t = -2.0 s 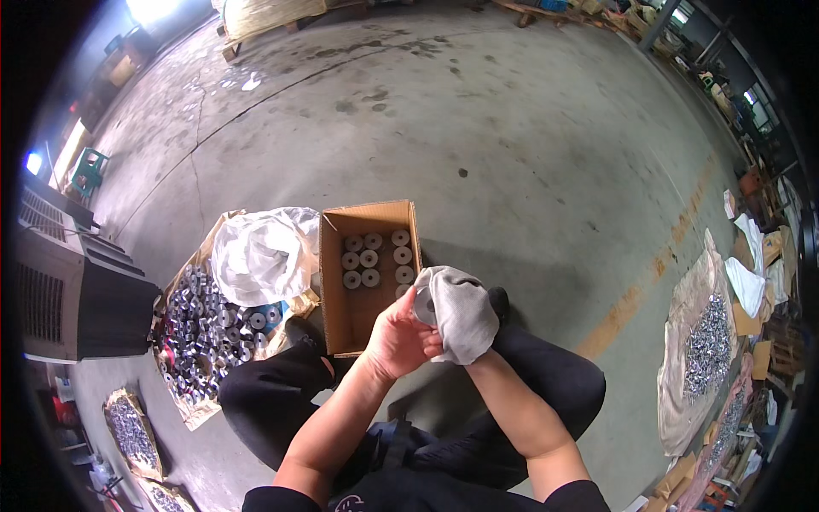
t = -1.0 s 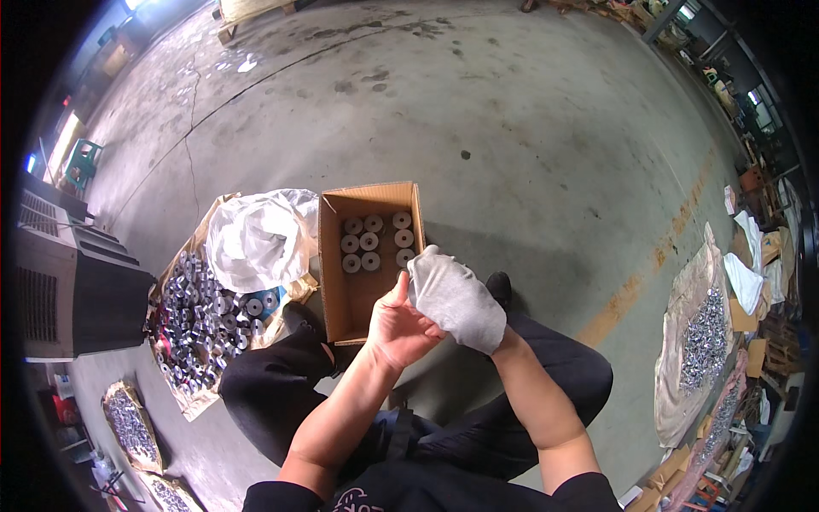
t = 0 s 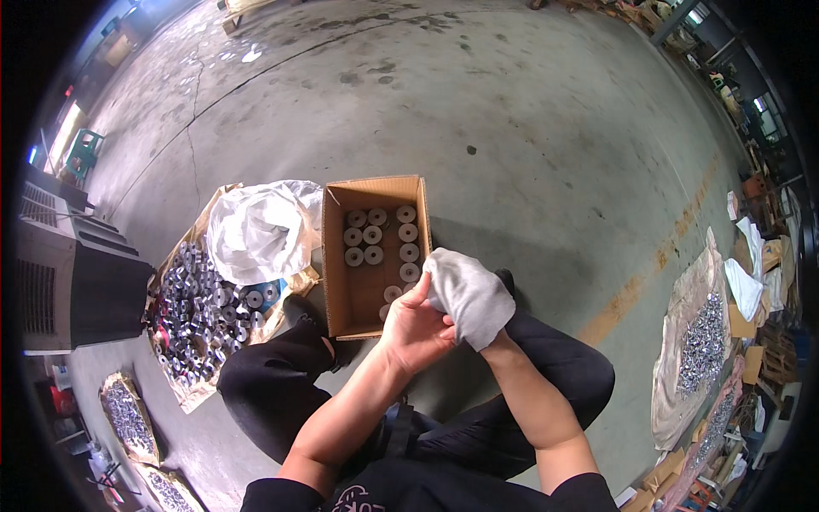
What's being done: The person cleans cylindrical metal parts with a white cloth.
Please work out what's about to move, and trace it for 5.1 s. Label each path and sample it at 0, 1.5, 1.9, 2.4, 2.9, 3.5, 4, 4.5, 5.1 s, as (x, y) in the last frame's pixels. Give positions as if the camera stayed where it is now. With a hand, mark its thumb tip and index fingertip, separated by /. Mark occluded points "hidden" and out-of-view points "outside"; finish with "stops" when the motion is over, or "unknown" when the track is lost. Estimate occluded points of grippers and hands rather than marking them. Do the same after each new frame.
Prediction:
white cloth: (471, 297) (479, 281) (476, 297) (479, 283) (464, 296) (473, 298) (473, 302) (475, 293) (460, 282)
cylindrical metal part: (434, 297) (442, 292) (444, 283) (450, 292) (445, 291) (437, 289) (443, 289) (439, 282) (435, 287)
left hand: (421, 271)/(454, 275) (454, 319)/(438, 254) (435, 302)/(431, 256) (454, 289)/(459, 299) (436, 285)/(445, 271) (444, 302)/(437, 269) (435, 309)/(436, 259) (432, 275)/(431, 264) (418, 272)/(434, 258)
right hand: (453, 273)/(436, 280) (431, 307)/(441, 259) (425, 297)/(436, 270) (465, 246)/(457, 259) (427, 282)/(433, 250) (440, 283)/(436, 265) (432, 301)/(433, 281) (448, 265)/(439, 257) (435, 286)/(438, 260)

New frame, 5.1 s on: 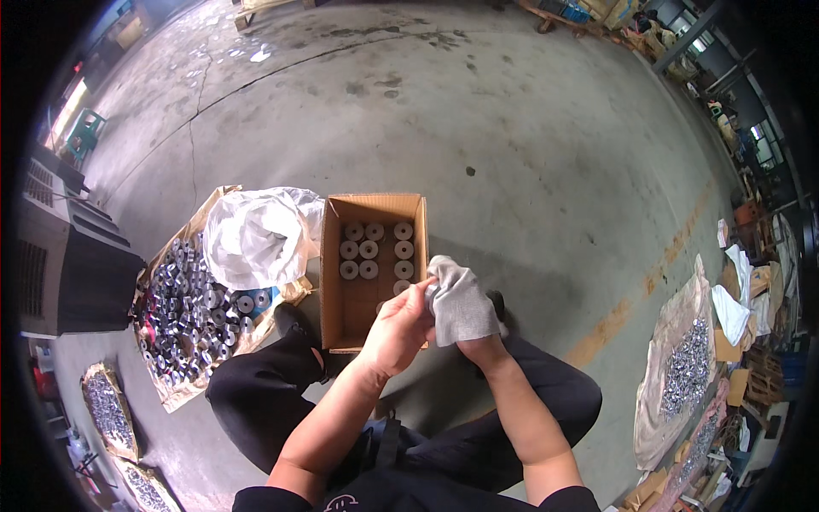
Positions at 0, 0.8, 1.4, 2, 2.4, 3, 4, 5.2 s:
white cloth: (459, 302) (453, 307) (460, 306) (451, 307) (488, 278) (525, 295) (455, 333) (515, 271)
cylindrical metal part: (435, 308) (425, 313) (439, 322) (443, 318) (445, 317) (414, 303) hidden (387, 309)
left hand: (419, 291)/(435, 277) (415, 295)/(434, 295) (428, 297)/(449, 297) (425, 301)/(445, 307) (428, 297)/(454, 303) (394, 279)/(430, 285) (422, 295)/(436, 295) (388, 313)/(379, 313)
right hand: (435, 305)/(439, 280) (432, 303)/(421, 285) (454, 302)/(442, 287) (444, 303)/(434, 291) (517, 251)/(489, 248) (468, 297)/(476, 279) (419, 312)/(414, 310) (499, 270)/(489, 241)

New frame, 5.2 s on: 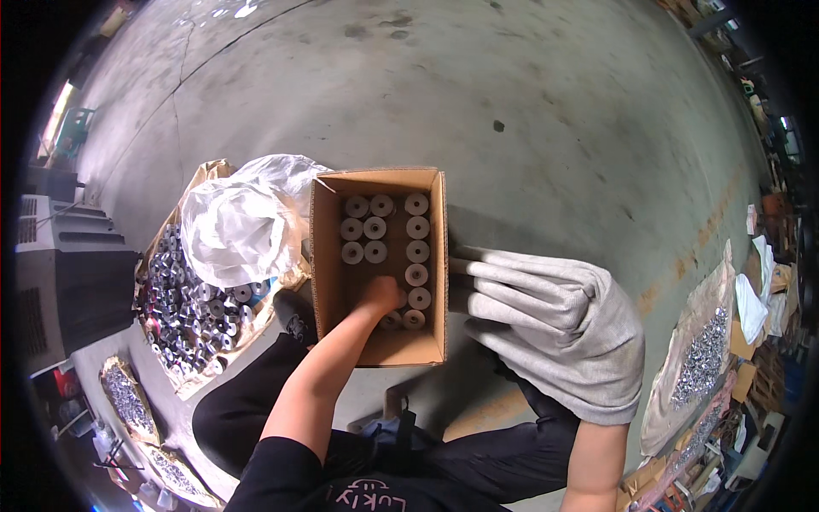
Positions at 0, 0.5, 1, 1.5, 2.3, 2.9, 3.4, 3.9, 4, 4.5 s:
white cloth: (563, 326) (559, 317) (557, 324) (522, 336) (511, 356) (490, 354) (527, 322) (503, 349) (493, 349) (512, 360)
cylindrical metal part: (375, 252) (375, 252) (372, 252) (455, 349) (486, 417) (491, 436) (496, 454) (492, 449) (491, 448) (488, 443)
left hand: (401, 292)/(391, 291) (373, 237)/(369, 250) (385, 244)/(371, 249) (409, 277)/(456, 287) (432, 302)/(463, 325) (438, 300)/(464, 302) (444, 311)/(485, 349) (479, 351)/(468, 286) (471, 348)/(462, 286) (477, 365)/(480, 312)
right hand: (543, 324)/(533, 273) (517, 342)/(516, 314) (509, 319)/(515, 301) (490, 305)/(494, 282) (483, 301)/(484, 309) (456, 324)/(461, 308) (476, 302)/(501, 290) (462, 331)/(464, 297) (458, 326)/(451, 295) (450, 342)/(456, 306)

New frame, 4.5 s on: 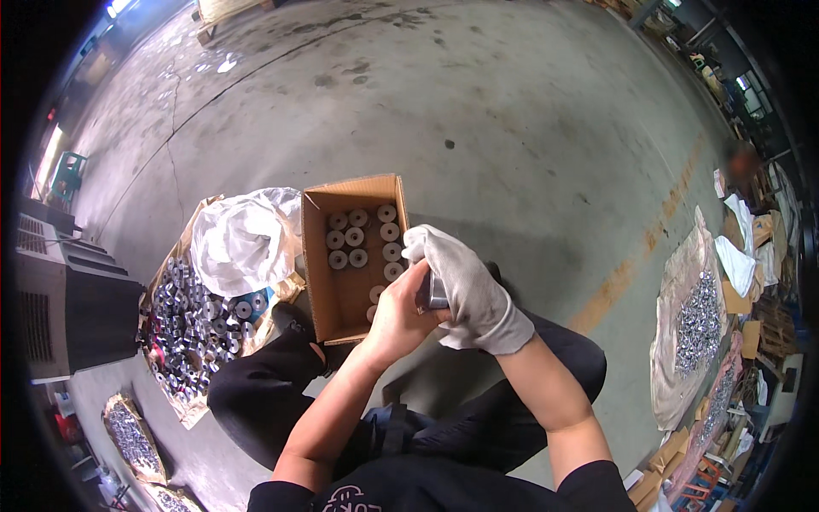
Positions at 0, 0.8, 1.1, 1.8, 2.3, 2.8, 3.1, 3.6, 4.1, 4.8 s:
cylindrical metal part: (434, 291) (426, 280) (435, 261) (444, 292) (448, 322) (417, 287) (422, 283) (415, 289) (413, 264) hidden
left hand: (447, 311)/(440, 263) (429, 304)/(429, 249) (433, 289)/(407, 253) (425, 270)/(447, 284) (457, 313)/(438, 321) (427, 283)/(421, 275) (431, 288)/(418, 273) (421, 289)/(416, 274) (415, 258)/(421, 263) (417, 263)/(434, 274)
right hand: (418, 285)/(417, 253) (419, 305)/(410, 264) (421, 286)/(425, 259) (452, 235)/(427, 246) (429, 275)/(440, 267) (413, 264)/(411, 271) (419, 292)/(420, 265) (417, 268)/(417, 266) (437, 257)/(433, 258) (419, 282)/(424, 259)

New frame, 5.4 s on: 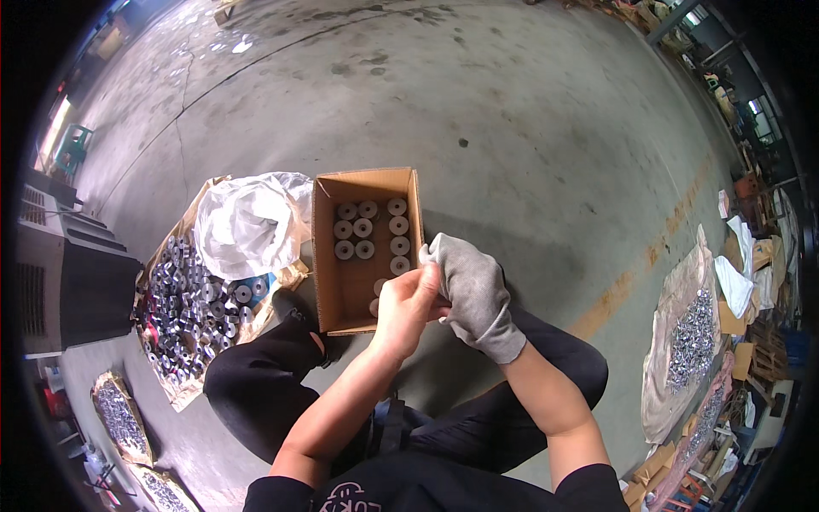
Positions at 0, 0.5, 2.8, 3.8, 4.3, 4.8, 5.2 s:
white cloth: (475, 294) (510, 274) (465, 296) (524, 256) (458, 300) (467, 299) (473, 295)
cylindrical metal part: (365, 250) (365, 250) hidden (418, 278) (415, 280) (412, 281) (430, 288)
left hand: (432, 261)/(447, 280) (395, 245)/(408, 249) (427, 266)/(448, 260) (391, 247)/(438, 274) (400, 261)/(428, 264) (400, 256)/(430, 278) (404, 265)/(432, 254)
right hand: (428, 279)/(437, 267) (485, 243)/(499, 254) (430, 262)/(427, 265) (488, 263)/(494, 248) (427, 273)/(424, 260) (414, 285)/(406, 269) (423, 273)/(423, 260)

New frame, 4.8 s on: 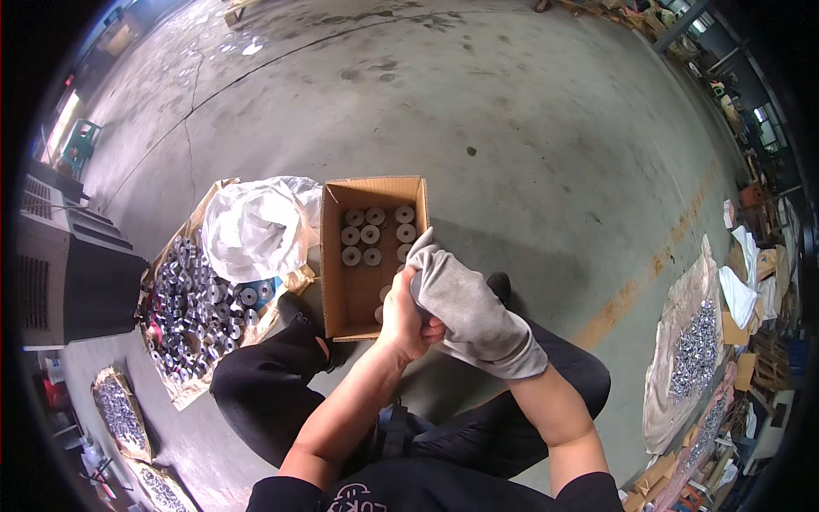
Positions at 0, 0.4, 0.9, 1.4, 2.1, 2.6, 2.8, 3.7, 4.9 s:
white cloth: (471, 308) (477, 305) (463, 311) (494, 289) (492, 310) (486, 313) (493, 309) (501, 304) (490, 308)
cylindrical metal part: (417, 289) (435, 297) (423, 297) (441, 276) (446, 292) (444, 281) (450, 284) (469, 288) (456, 305)
left hand: (405, 265)/(435, 287) (409, 274)/(437, 263) (401, 269)/(431, 274) (415, 259)/(456, 256) (463, 318)/(456, 265) (444, 308)/(447, 257) (452, 314)/(455, 266) (462, 309)/(460, 274) (453, 285)/(458, 299)
right hand: (419, 294)/(412, 278) (429, 282)/(428, 269) (417, 293)/(417, 268) (444, 298)/(454, 275) (442, 296)/(446, 269) (424, 304)/(436, 268) (432, 313)/(436, 270) (459, 262)/(457, 267) (456, 266)/(445, 281)

